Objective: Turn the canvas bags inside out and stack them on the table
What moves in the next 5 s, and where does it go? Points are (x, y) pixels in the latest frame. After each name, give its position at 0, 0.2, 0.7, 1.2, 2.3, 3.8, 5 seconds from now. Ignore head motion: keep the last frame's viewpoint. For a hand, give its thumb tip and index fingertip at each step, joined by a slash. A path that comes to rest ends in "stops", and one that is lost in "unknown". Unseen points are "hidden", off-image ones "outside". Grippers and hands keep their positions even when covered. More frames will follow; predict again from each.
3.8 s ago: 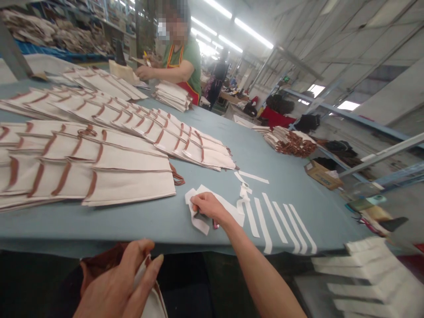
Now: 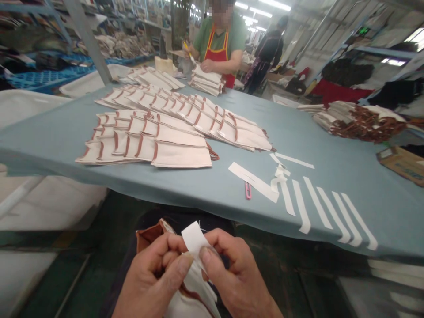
cream canvas bag with brown lining: (179, 283) (186, 290) (194, 297) (198, 304) (178, 282) (174, 277) (180, 262)
white fabric strip: (197, 243) (196, 254) (199, 247) (203, 245) (203, 275) (198, 264) (202, 254)
left hand: (196, 251)/(186, 264) (200, 254)/(186, 273) (199, 244)/(192, 261) (180, 277)/(201, 265) (177, 246)/(171, 278) (184, 246)/(174, 281) (185, 248)/(191, 261)
right hand: (198, 253)/(190, 264) (203, 260)/(198, 276) (208, 255)/(197, 249) (199, 250)/(193, 253) (215, 285)/(223, 315) (191, 252)/(192, 265) (192, 244)/(195, 256)

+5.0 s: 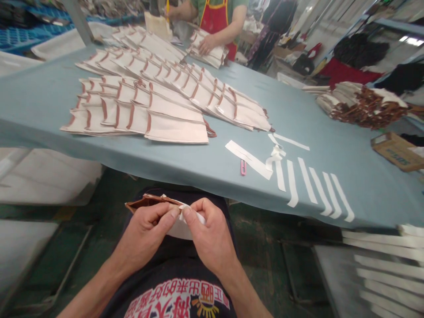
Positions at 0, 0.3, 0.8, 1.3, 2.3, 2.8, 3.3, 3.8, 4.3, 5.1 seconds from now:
cream canvas bag with brown lining: (174, 223) (175, 221) (172, 218) (171, 222) (170, 220) (170, 219) (169, 219) (173, 237) (182, 236) (158, 261)
white fabric strip: (195, 216) (193, 215) (190, 215) (192, 216) (192, 214) (192, 215) (185, 226) (187, 244) (190, 242) (164, 264)
left hand: (178, 210)/(184, 223) (179, 208)/(188, 215) (179, 204)/(186, 213) (178, 207)/(172, 230) (177, 210)/(180, 220) (180, 210)/(185, 216) (174, 218)/(180, 225) (173, 220)/(178, 235) (180, 214)/(186, 223) (163, 222)/(173, 241)
right hand: (185, 209)/(188, 219) (185, 204)/(188, 216) (185, 202)/(188, 215) (183, 208)/(186, 218) (184, 204)/(185, 214) (184, 204)/(187, 215) (177, 212)/(185, 223) (176, 220)/(190, 227) (187, 210)/(192, 220) (174, 225)/(176, 221)

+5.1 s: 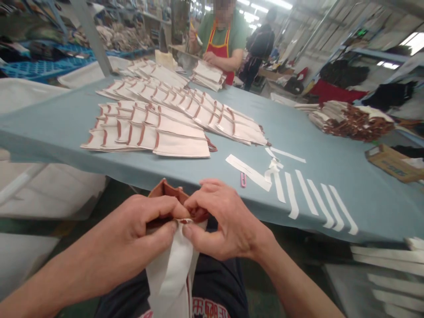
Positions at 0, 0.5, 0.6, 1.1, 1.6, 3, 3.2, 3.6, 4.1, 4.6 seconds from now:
cream canvas bag with brown lining: (172, 261) (181, 265) (185, 266) (198, 263) (193, 268) (193, 281) (197, 284) (195, 279) (198, 277) (194, 281)
white fabric strip: (178, 263) (182, 257) (183, 256) (185, 256) (183, 261) (187, 270) (191, 274) (185, 275) (184, 278) (186, 288)
left hand: (175, 227)/(183, 244) (179, 221)/(187, 232) (176, 222)/(190, 228) (177, 229)/(198, 233) (173, 234)/(199, 230) (194, 229)/(180, 252) (203, 232)/(180, 258) (197, 240)/(174, 258) (187, 240)/(164, 258) unknown
right hand: (185, 228)/(187, 225) (191, 226)/(200, 229) (192, 229)/(199, 231) (199, 224)/(199, 230) (205, 228)/(196, 239) (193, 240)/(196, 249) (197, 241)/(203, 247) (204, 244)/(200, 249) (196, 247)/(204, 254) (196, 267)/(202, 268)

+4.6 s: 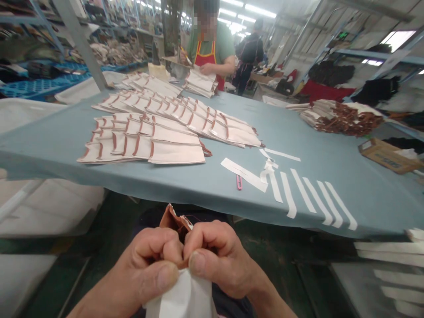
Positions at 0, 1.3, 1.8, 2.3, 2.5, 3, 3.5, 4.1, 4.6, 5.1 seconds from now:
cream canvas bag with brown lining: (182, 287) (196, 274) (177, 265) (193, 252) (196, 251) (197, 270) (184, 276) (182, 278) (186, 277) (194, 279)
white fabric strip: (175, 294) (181, 278) (153, 263) (127, 249) (137, 241) hidden hidden hidden hidden hidden
right hand: (181, 272)/(193, 274) (196, 237)/(208, 253) (202, 232)/(203, 233) (224, 225)/(229, 223) (211, 231)/(222, 228) (187, 255)/(212, 246) (188, 252)/(208, 245) (202, 232)/(200, 235) (201, 234)/(208, 240) (196, 242)/(208, 246)

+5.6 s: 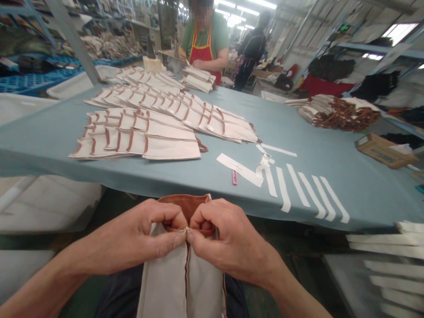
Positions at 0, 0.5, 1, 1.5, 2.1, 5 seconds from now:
cream canvas bag with brown lining: (182, 272) (181, 273) (177, 270) (171, 269) (172, 273) hidden
left hand: (185, 233)/(171, 249) (174, 236)/(173, 251) (177, 228)/(173, 245) stops
right hand: (192, 234)/(202, 241) (182, 236)/(193, 237) (180, 233)/(194, 235) (187, 223)/(190, 230) (191, 230)/(188, 239) (241, 170)/(239, 171)

